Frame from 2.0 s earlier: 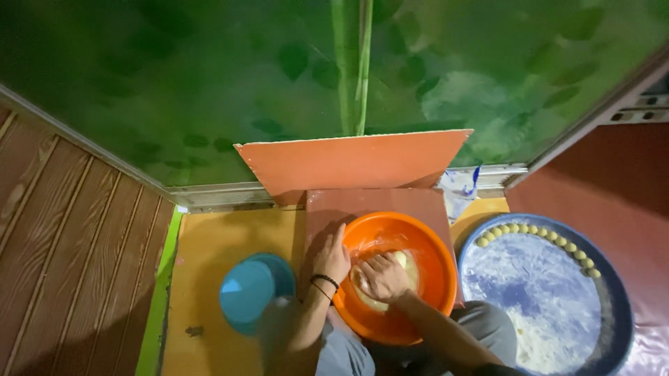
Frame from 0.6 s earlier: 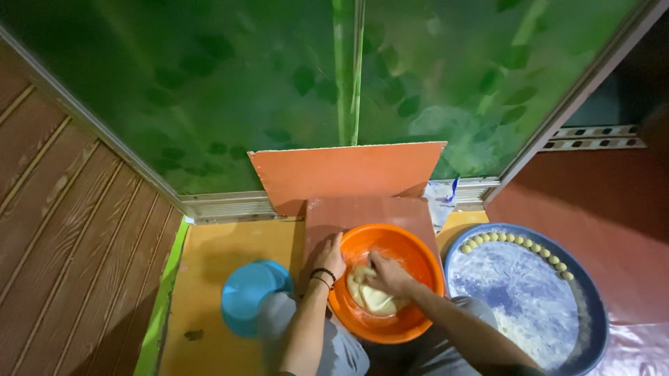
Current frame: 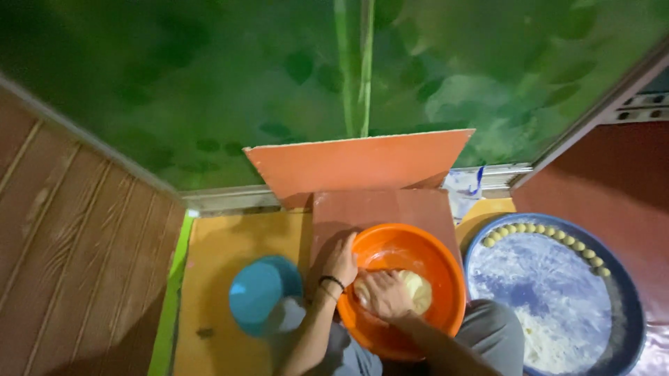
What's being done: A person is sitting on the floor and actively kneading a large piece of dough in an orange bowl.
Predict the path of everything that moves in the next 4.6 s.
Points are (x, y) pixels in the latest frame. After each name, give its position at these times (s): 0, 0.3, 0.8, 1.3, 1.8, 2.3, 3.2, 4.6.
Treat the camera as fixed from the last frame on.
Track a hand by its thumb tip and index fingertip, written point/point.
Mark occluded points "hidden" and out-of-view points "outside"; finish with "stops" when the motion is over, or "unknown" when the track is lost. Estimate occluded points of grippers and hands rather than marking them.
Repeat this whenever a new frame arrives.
pale dough lump: (397, 292) (399, 286) (392, 274) (386, 301) (395, 305) (393, 285) (382, 286) (390, 282)
orange plastic bowl: (400, 290) (403, 290) (399, 273) (394, 291) (395, 293) (397, 286) (396, 283) (402, 284)
left hand: (354, 256)/(356, 232) (355, 254)/(355, 233) (351, 284)/(332, 267) (348, 259)/(347, 239) (347, 260)/(344, 239) (349, 256)/(344, 237) (343, 263)/(344, 233) (353, 256)/(344, 235)
right hand: (361, 290)/(363, 271) (359, 275)/(363, 266) (365, 244)/(372, 247) (372, 291)/(375, 276) (355, 314)/(356, 286) (355, 282)/(359, 277) (366, 262)/(377, 254) (360, 252)/(366, 249)

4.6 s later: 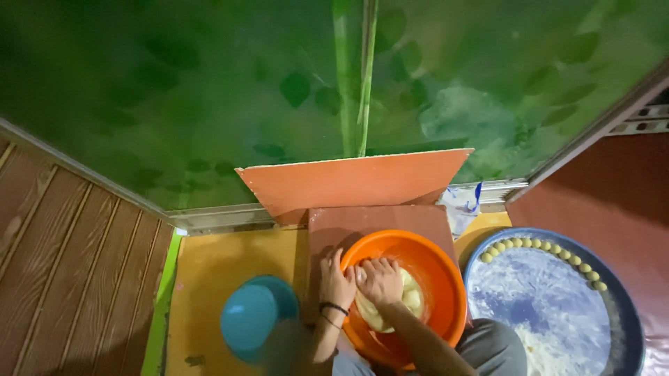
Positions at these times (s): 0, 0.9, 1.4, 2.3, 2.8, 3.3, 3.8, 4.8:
pale dough lump: (390, 298) (389, 312) (395, 304) (383, 277) (391, 314) (402, 301) (396, 282) (388, 306)
orange plastic bowl: (401, 299) (396, 291) (399, 297) (394, 277) (400, 304) (404, 290) (403, 287) (397, 301)
left hand: (351, 270)/(341, 249) (352, 281)/(339, 253) (347, 279)/(339, 259) (343, 279)/(328, 263) (348, 279)/(341, 259) (351, 266)/(345, 247) stops
right hand: (359, 267)/(364, 263) (384, 342)/(384, 316) (358, 304)/(359, 290) (357, 251)/(368, 244) (381, 319)/(382, 302) (356, 298)/(362, 281) (356, 270)/(358, 261) (374, 290)/(375, 279)

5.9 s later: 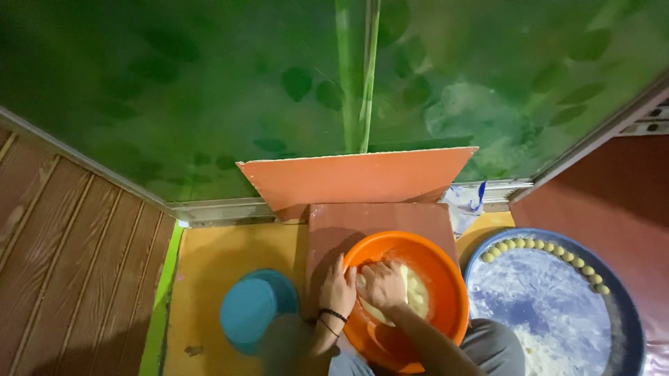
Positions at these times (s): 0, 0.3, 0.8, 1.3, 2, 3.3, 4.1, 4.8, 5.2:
pale dough lump: (395, 294) (391, 269) (383, 283) (383, 307) (393, 288) (392, 318) (392, 298) (389, 287) (378, 303)
orange plastic bowl: (403, 301) (398, 277) (396, 288) (393, 284) (399, 292) (390, 299) (394, 300) (396, 290) (386, 282)
left hand: (354, 270)/(342, 255) (349, 291)/(329, 269) (341, 262)/(339, 236) (343, 258)/(341, 236) (346, 269)/(340, 245) (344, 268)/(343, 244) (345, 269)/(342, 245) (341, 274)/(329, 254) (339, 261)/(334, 239)
right hand: (358, 273)/(366, 272) (369, 236)/(375, 241) (368, 262)/(381, 248) (370, 306)/(378, 296) (364, 276)/(365, 271) (362, 332)/(370, 318) (351, 289)/(351, 281) (362, 258)/(372, 253) (378, 320)/(379, 301)

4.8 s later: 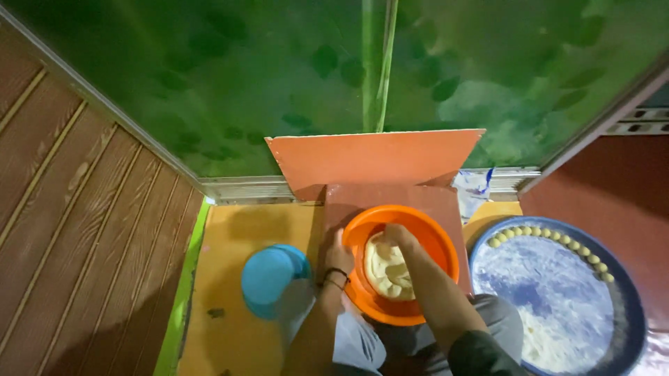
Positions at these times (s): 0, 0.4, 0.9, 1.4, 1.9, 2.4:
orange plastic bowl: (398, 264) (389, 255) (395, 260) (398, 256) (396, 252) (397, 249)
left hand: (348, 247)/(338, 229) (347, 233)/(344, 214) (351, 229)/(348, 212) (352, 233)/(347, 213) (348, 241)/(339, 225) (351, 235)/(347, 216)
right hand: (367, 237)/(377, 235) (380, 286)/(382, 268) (359, 258)/(365, 248) (366, 233)/(369, 235) (353, 243)/(364, 228) (371, 280)/(382, 269)

